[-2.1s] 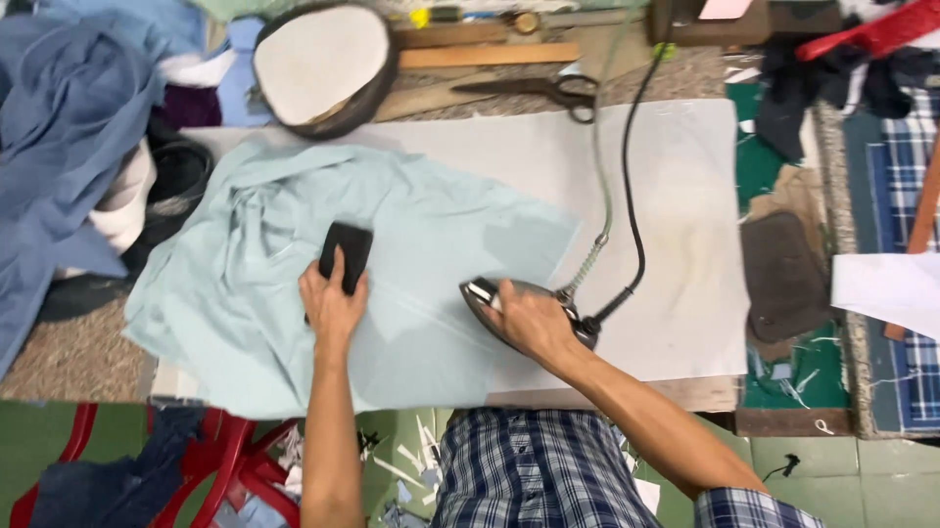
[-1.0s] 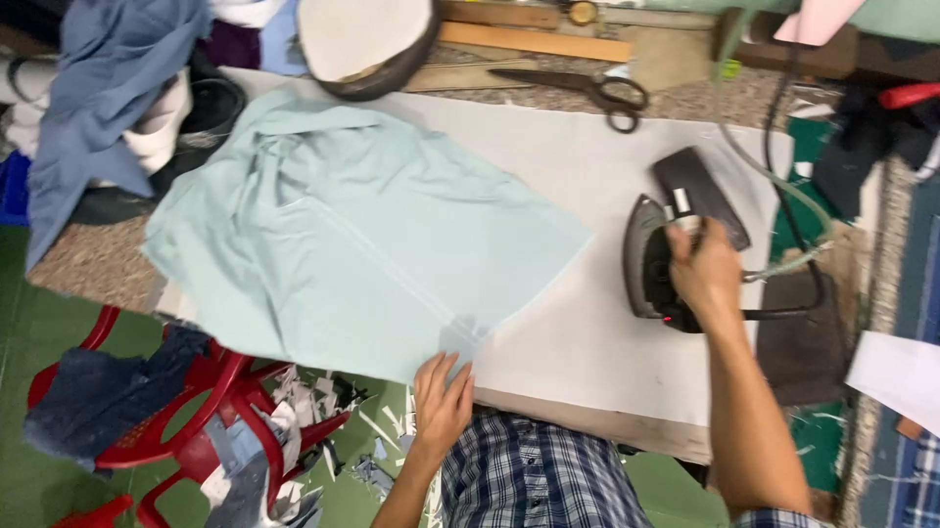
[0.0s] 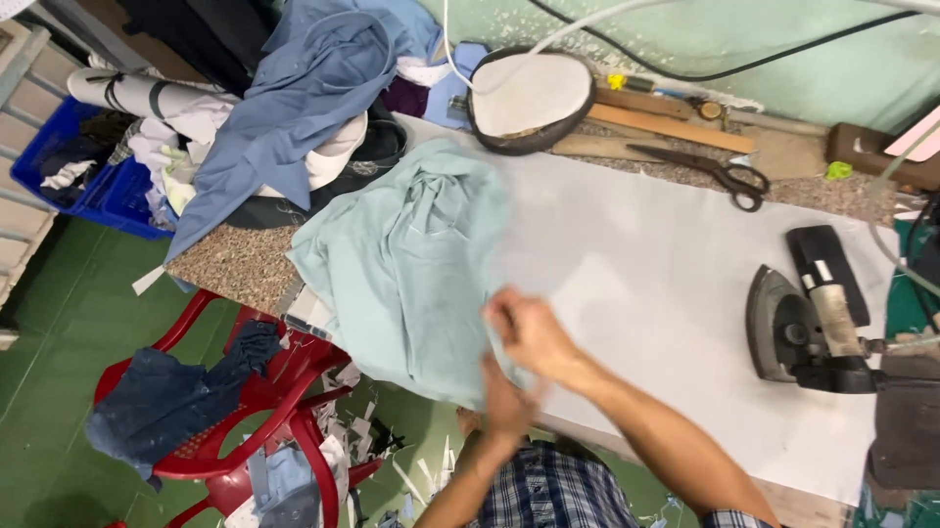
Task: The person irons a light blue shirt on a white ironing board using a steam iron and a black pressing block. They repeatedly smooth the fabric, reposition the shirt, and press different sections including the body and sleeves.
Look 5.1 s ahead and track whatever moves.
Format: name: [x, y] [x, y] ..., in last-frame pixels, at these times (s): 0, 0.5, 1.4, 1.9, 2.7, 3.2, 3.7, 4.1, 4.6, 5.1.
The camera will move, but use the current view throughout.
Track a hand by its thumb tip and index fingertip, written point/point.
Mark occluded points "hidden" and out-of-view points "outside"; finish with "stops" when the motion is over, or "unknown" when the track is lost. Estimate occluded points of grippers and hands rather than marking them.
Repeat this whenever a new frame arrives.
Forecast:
light blue shirt: [411, 271] [617, 304] [613, 420] [472, 54] [549, 213] [552, 203] [561, 210] [560, 197] [554, 200] [555, 230]
left hand: [535, 388]/[488, 347] [491, 352]/[504, 322] [361, 318]/[357, 298] [94, 197]/[118, 211] [440, 429]/[451, 417] [506, 335]/[503, 306] [456, 242]/[426, 226] [467, 234]/[449, 213] [506, 305]/[483, 272] [553, 386]/[526, 352]
right hand: [521, 301]/[518, 305] [558, 379]/[593, 322] [824, 280]/[825, 318] outside [715, 254]/[692, 253] [568, 256]/[563, 233] [515, 191]/[522, 167] [486, 207]/[481, 185] [533, 267]/[536, 236] [616, 327]/[625, 293]

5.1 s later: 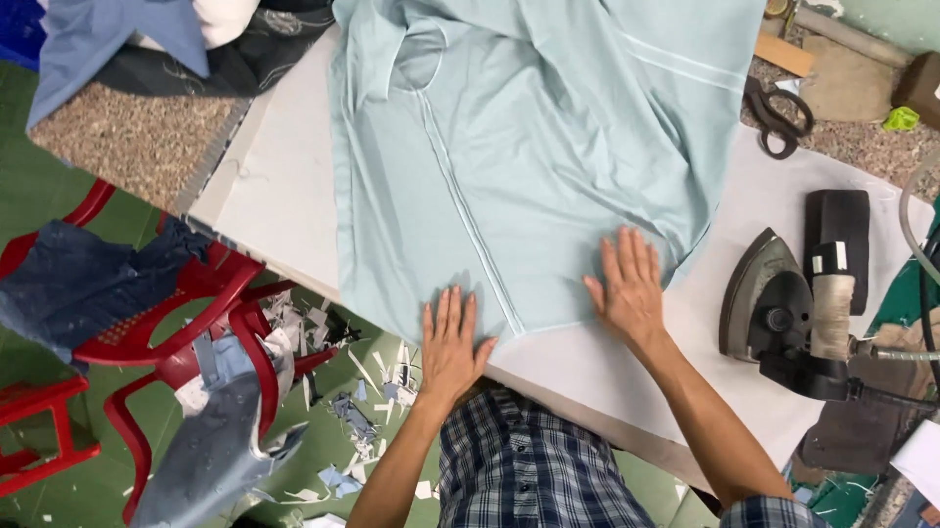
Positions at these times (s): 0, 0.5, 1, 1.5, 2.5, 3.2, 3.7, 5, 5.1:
light blue shirt: [536, 147] [539, 159] [542, 115] [550, 103] [547, 125] [521, 142] stops
steam iron: [786, 315] [786, 315] [786, 315] [786, 315] [786, 315] [765, 299] [699, 374] [520, 306] [520, 304]
left hand: [499, 338]/[474, 296] [511, 360]/[484, 313] [459, 218]/[430, 182] [405, 146]/[365, 125] [483, 269]/[467, 237] [542, 351]/[527, 302] [516, 396]/[527, 351] [440, 171]/[434, 131] [438, 155]/[436, 119]
right hand: [583, 279]/[604, 241] [588, 294]/[609, 254] [515, 197]/[519, 163] [464, 101]/[477, 55] [507, 243]/[520, 204] [807, 306]/[873, 290] [720, 374]/[739, 371] [504, 314]/[525, 287] [518, 364]/[532, 320]

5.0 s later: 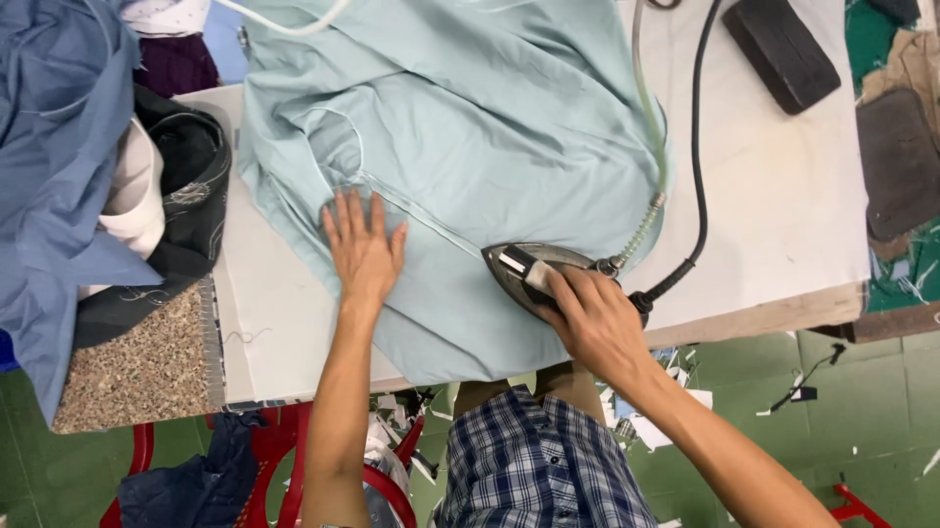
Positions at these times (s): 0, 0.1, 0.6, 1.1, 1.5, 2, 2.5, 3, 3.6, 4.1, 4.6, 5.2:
steam iron: [551, 286] [548, 284] [533, 274] [460, 226] [448, 219] [399, 200] [409, 211] [579, 303] [407, 213] [367, 200] [555, 293] [627, 306]
left hand: [406, 225]/[378, 196] [395, 213]/[372, 185] [360, 206]/[371, 142] [361, 207]/[371, 141] [362, 209]/[370, 141] [359, 209]/[367, 139] [373, 210]/[354, 180] [425, 237]/[420, 199] [388, 218]/[370, 180] [384, 222]/[354, 177] [384, 220]/[364, 176] [467, 262]/[462, 220]
right hand: [544, 306]/[547, 272] [585, 338]/[572, 295] [491, 285]/[515, 255] [421, 225]/[451, 213] [419, 221]/[439, 196] [391, 204]/[422, 186] [389, 202]/[414, 181] [564, 317]/[589, 301] [403, 224]/[440, 214] [379, 202]/[408, 191] [550, 308]/[575, 297] [625, 284]/[646, 237]

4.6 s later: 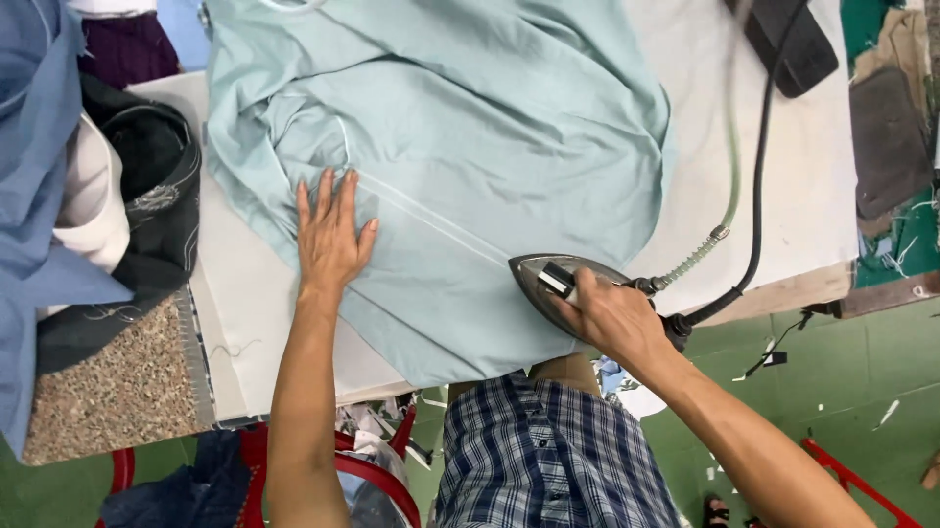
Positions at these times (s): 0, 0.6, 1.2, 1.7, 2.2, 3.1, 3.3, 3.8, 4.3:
light blue shirt: [441, 169] [441, 169] [441, 169] [441, 169] [441, 169] [441, 169] [441, 169] [441, 144] [423, 113]
steam iron: [576, 298] [672, 313] [653, 314] [653, 314] [611, 298] [760, 192] [758, 212] [758, 212] [764, 200]
black pressing block: [786, 40] [786, 40] [877, 41] [481, 288] [454, 246] [566, 282] [493, 254] [259, 340] [277, 385]
left hand: [377, 218]/[353, 172] [475, 264]/[468, 220] [493, 301]/[475, 268] [510, 339]/[485, 296] [465, 276]/[490, 231] [549, 309]/[581, 275] [493, 278]/[501, 231] [289, 345]/[239, 327] [423, 285]/[405, 260]
right hand: [558, 305]/[583, 292] [633, 276]/[654, 228] [836, 78]/outside [539, 329]/[574, 242] [566, 306]/[594, 297] [751, 242]/[781, 206] [673, 246]/[712, 221] [602, 212]/[606, 217] [764, 200]/[827, 167]

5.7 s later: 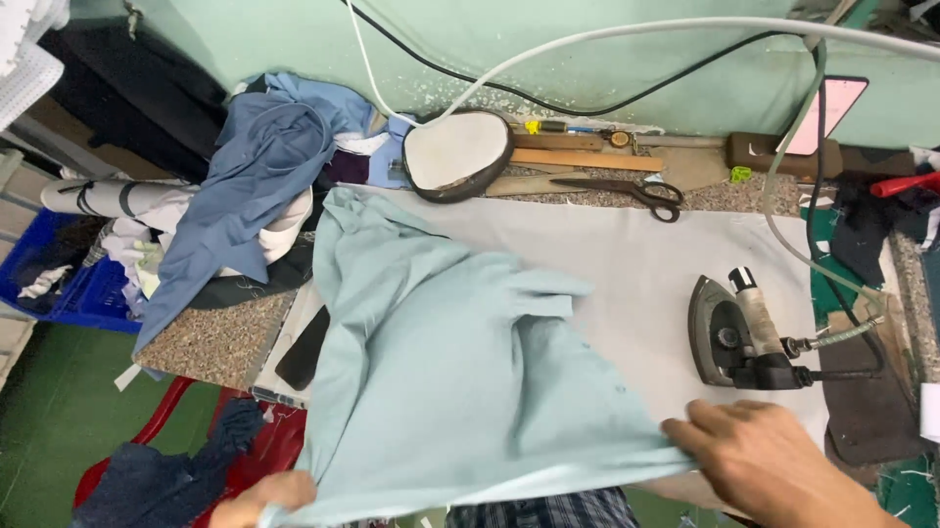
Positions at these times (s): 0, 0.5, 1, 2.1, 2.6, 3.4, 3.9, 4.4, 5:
light blue shirt: [441, 374] [464, 424] [366, 185] [467, 337] [453, 323] stops
steam iron: [739, 334] [739, 334] [739, 334] [739, 334] [739, 334] [739, 334] [739, 334] [731, 330] [722, 353]
left hand: [316, 508]/[295, 490] [315, 509]/[286, 503] outside outside/[392, 511] [518, 394]/[510, 377] [463, 302]/[438, 278] [489, 339]/[470, 313] [548, 391]/[528, 356] [522, 398]/[502, 362]
right hand: [707, 465]/[676, 439] [767, 351]/[738, 323] outside [663, 351]/[644, 340] [491, 347]/[481, 336] [440, 276]/[433, 264] [504, 340]/[500, 316] [712, 329]/[725, 311] [705, 333]/[727, 329]

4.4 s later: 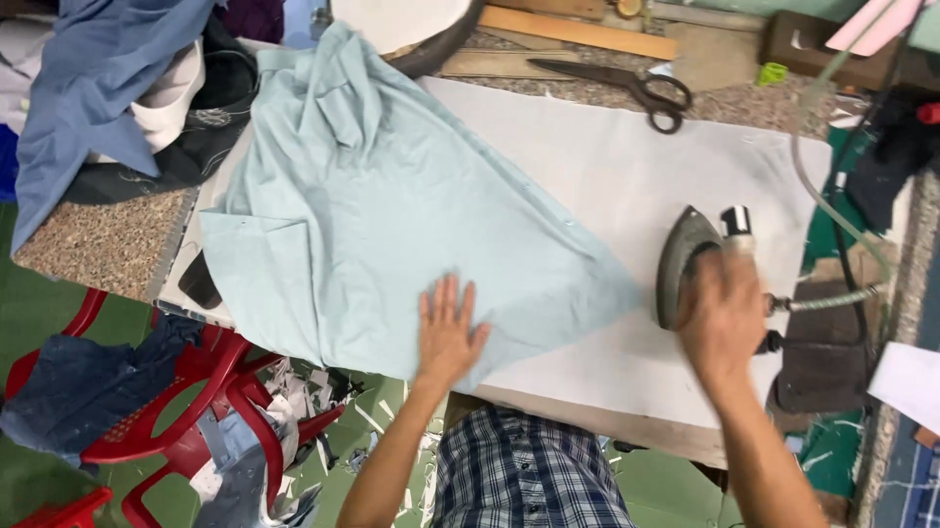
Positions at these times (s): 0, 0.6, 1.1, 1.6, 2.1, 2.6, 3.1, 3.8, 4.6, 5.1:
steam iron: [705, 271] [689, 295] [457, 294] [428, 223] [435, 221] [432, 213] [419, 229] [388, 196] [389, 196] [403, 197]
black pressing block: [200, 280] [200, 280] [200, 280] [200, 280] [195, 286] [210, 355] [432, 313] [405, 280] [409, 273] [417, 274]
left hand: [491, 324]/[473, 283] [458, 335]/[441, 292] [397, 224]/[391, 190] [265, 224]/[262, 209] [243, 289]/[204, 244] [262, 368]/[210, 359] [462, 331]/[434, 302] [447, 284]/[408, 261] stops
right hand: [684, 278]/[705, 259] [674, 285]/[702, 278] [401, 277]/[429, 262] [365, 191]/[401, 195] [421, 256]/[410, 200] [379, 192]/[404, 180] [364, 218]/[391, 208] [327, 191]/[343, 168] [331, 192]/[353, 174] [352, 191]/[371, 171]

